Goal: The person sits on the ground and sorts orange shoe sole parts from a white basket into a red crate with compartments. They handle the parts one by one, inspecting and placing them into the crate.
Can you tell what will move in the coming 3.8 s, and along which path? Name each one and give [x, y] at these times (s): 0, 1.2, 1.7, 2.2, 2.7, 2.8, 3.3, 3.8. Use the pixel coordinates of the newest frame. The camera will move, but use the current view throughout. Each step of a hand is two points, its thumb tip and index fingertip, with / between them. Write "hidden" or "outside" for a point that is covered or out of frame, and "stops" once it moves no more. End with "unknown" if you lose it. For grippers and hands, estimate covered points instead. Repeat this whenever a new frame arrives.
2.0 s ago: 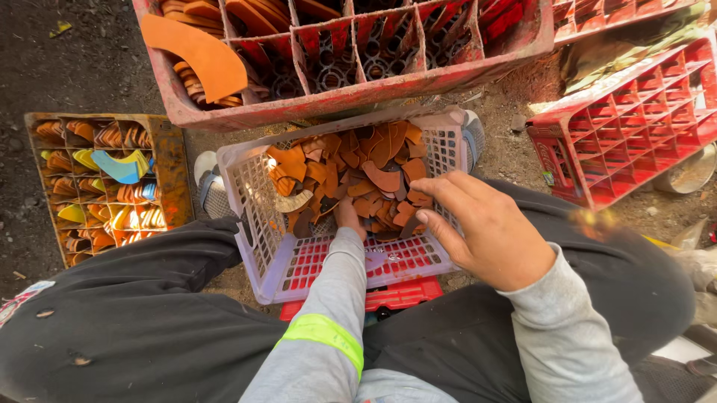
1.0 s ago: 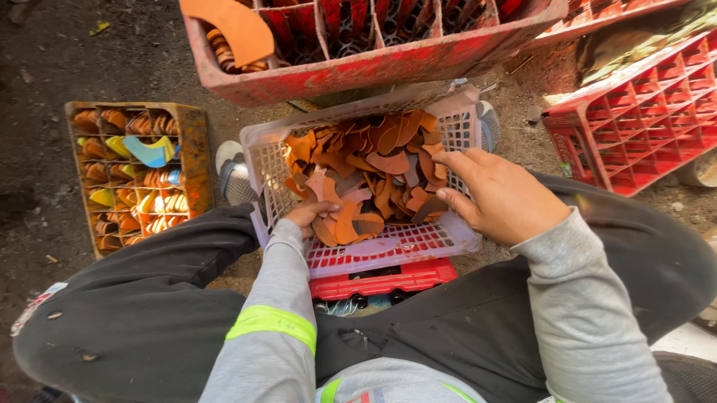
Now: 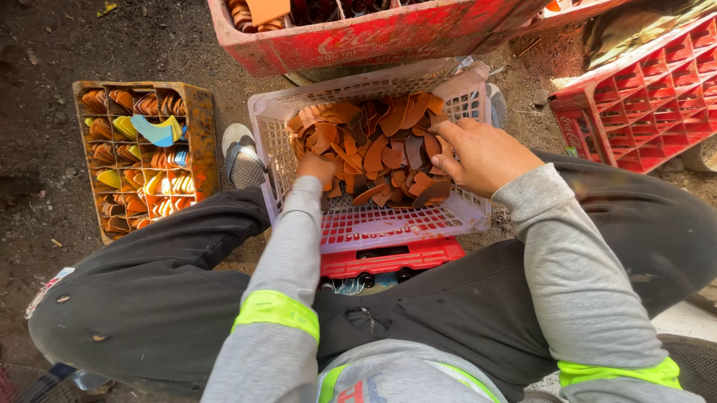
orange curved sole piece: [268, 8] outside [302, 61] [329, 122] [316, 133] [322, 138] [356, 175] [380, 119]
orange curved sole piece: hidden [385, 88] [394, 20] [330, 124] [317, 132] [322, 137] [356, 175] [387, 119]
left hand: [336, 160]/[325, 158] outside [248, 36]/[252, 21] [304, 110]/[314, 80] [280, 99]/[290, 81] [291, 103]/[298, 79] [331, 188]/[331, 168] [326, 115]/[353, 103]
right hand: [435, 160]/[440, 129] [400, 86]/[393, 89] [408, 21]/[404, 25] [334, 162]/[331, 112] [334, 176]/[332, 139] [330, 176]/[323, 136] [380, 210]/[369, 178] [415, 142]/[404, 119]

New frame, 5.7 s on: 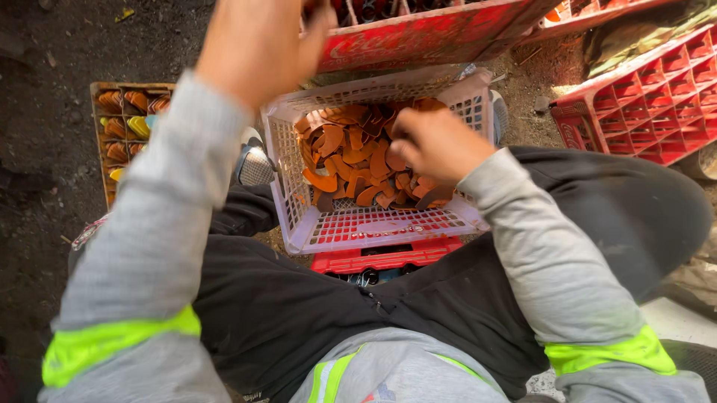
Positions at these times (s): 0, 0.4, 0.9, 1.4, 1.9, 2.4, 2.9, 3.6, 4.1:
stack of orange sole pieces: hidden hidden hidden [275, 149] [228, 142] [219, 152] [222, 149] [337, 163] [365, 160]
orange curved sole piece: hidden hidden hidden hidden hidden hidden hidden [381, 145] [372, 159]
left hand: [326, 55]/[308, 47] [300, 185]/[292, 169] [282, 175]/[277, 166] [273, 131]/[266, 115] [240, 129]/[243, 111] [234, 147]/[236, 124] [235, 146]/[238, 123] [318, 157]/[320, 154] [353, 147]/[365, 144]
right hand: [394, 146]/[399, 134] [367, 185]/[353, 167] [366, 176]/[370, 173] [308, 165]/[308, 161] [344, 184]/[345, 169] [329, 193]/[331, 172] [322, 190]/[320, 170] [360, 171]/[372, 150] [360, 173]/[366, 122]

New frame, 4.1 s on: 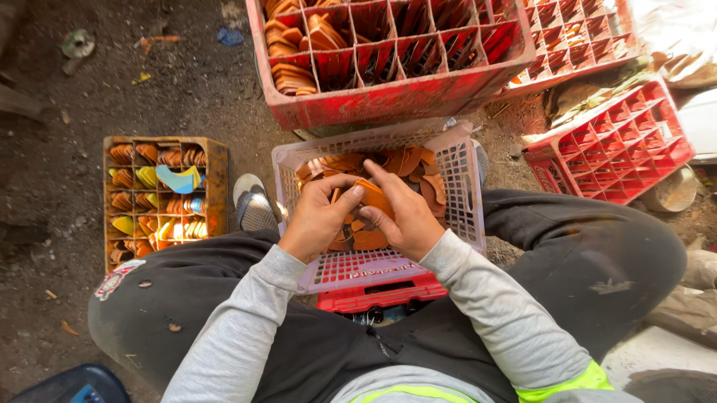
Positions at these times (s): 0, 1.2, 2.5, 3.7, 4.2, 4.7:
stack of orange sole pieces: [371, 198] [351, 196] [355, 189] [360, 182] [345, 175] [367, 176]
orange curved sole piece: [378, 197] [354, 197] [359, 189] [364, 179] [393, 163] [397, 171]
left hand: [360, 187]/[369, 184] [333, 164]/[345, 156] [349, 180]/[353, 152] [335, 164]/[339, 149] [323, 157]/[323, 145] [335, 158]/[340, 147]
right hand: [368, 209]/[372, 165] [365, 232]/[355, 193] [358, 223]/[361, 191] [383, 201]/[372, 183] [399, 175]/[400, 166] [387, 176]/[397, 173]

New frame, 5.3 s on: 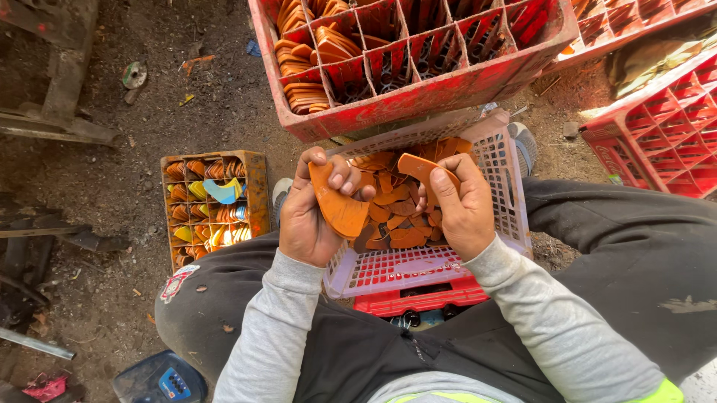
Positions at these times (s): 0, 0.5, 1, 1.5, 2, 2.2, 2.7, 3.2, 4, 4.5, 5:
stack of orange sole pieces: [338, 205] [372, 196] [369, 198] [388, 189] [357, 187] [359, 192] [350, 177] [318, 185] [331, 204] [379, 205] [384, 197]
orange curved sole piece: [426, 171] [376, 194] [373, 197] hidden hidden hidden hidden hidden hidden hidden hidden
orange curved sole piece: hidden hidden hidden hidden hidden hidden hidden hidden [368, 194] [383, 203] hidden
left hand: [323, 172]/[319, 162] [352, 176]/[360, 167] [354, 179]/[363, 173] [372, 172]/[382, 153] [346, 175]/[343, 149] [335, 172]/[341, 150] [332, 162]/[332, 132] [306, 173]/[304, 140] [328, 192]/[326, 168] [373, 194]/[369, 173] [358, 181]/[367, 170]
right hand: [435, 172]/[433, 177] [398, 205]/[383, 178] [381, 222]/[372, 184] [400, 208]/[389, 175] [396, 208]/[389, 183] [385, 224]/[376, 192] [377, 221]/[369, 185] [353, 195]/[344, 184] [373, 216]/[379, 191] [393, 232]/[394, 211] [399, 217]/[393, 199]

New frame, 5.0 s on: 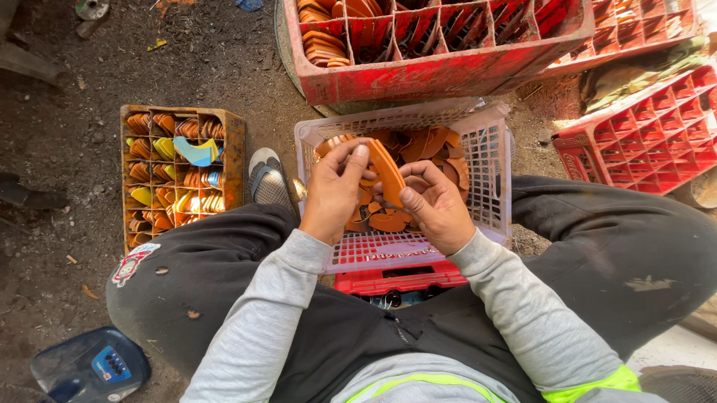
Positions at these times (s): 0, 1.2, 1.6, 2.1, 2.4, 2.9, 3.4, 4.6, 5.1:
stack of orange sole pieces: [387, 171] [373, 155] [287, 147] [265, 153] [297, 173] [366, 193] [361, 185] [383, 171] hidden
orange curved sole piece: hidden hidden hidden [343, 173] [364, 181] [379, 191] [388, 174] [400, 168] hidden
left hand: [362, 152]/[369, 143] [363, 139]/[363, 118] [267, 127]/[262, 102] [252, 139]/[245, 113] [290, 156]/[288, 132] [359, 174]/[362, 151] [352, 164]/[355, 146] [381, 165]/[359, 168] [322, 153]/[329, 153]
right hand: [403, 192]/[396, 173] [376, 188]/[383, 162] [343, 174]/[348, 173] [342, 182]/[345, 184] [385, 184]/[384, 169] [394, 200]/[389, 185] [409, 184]/[391, 176] [405, 178]/[401, 184] [384, 196]/[370, 187]

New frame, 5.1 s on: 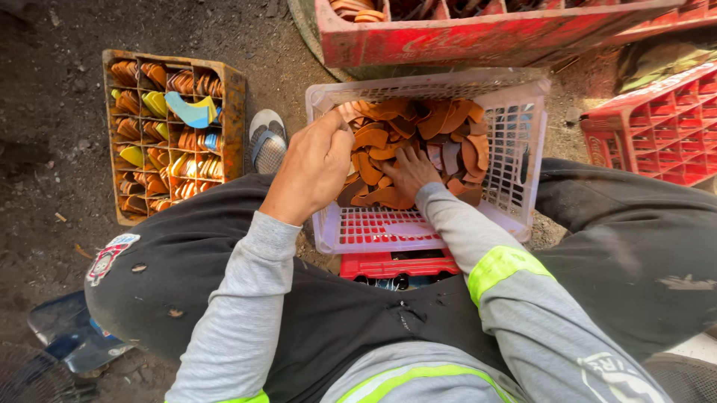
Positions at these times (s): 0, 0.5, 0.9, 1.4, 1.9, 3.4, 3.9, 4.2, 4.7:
stack of orange sole pieces: hidden hidden hidden hidden hidden [337, 168] [372, 180] [342, 161] [319, 167]
left hand: [341, 127]/[347, 126] [329, 124]/[333, 130] [320, 131]/[334, 139] [321, 138]/[327, 142] [334, 151]/[337, 155] [330, 121]/[352, 119] [378, 149]/[384, 135] [347, 125]/[355, 112] [318, 128]/[326, 113]
right hand: [396, 171]/[381, 160] [409, 175]/[413, 160] [409, 206]/[414, 184] [368, 184]/[351, 148] [440, 126]/[462, 95] [390, 175]/[386, 160] [408, 186]/[405, 167] [418, 171]/[412, 160] [368, 170]/[348, 154]

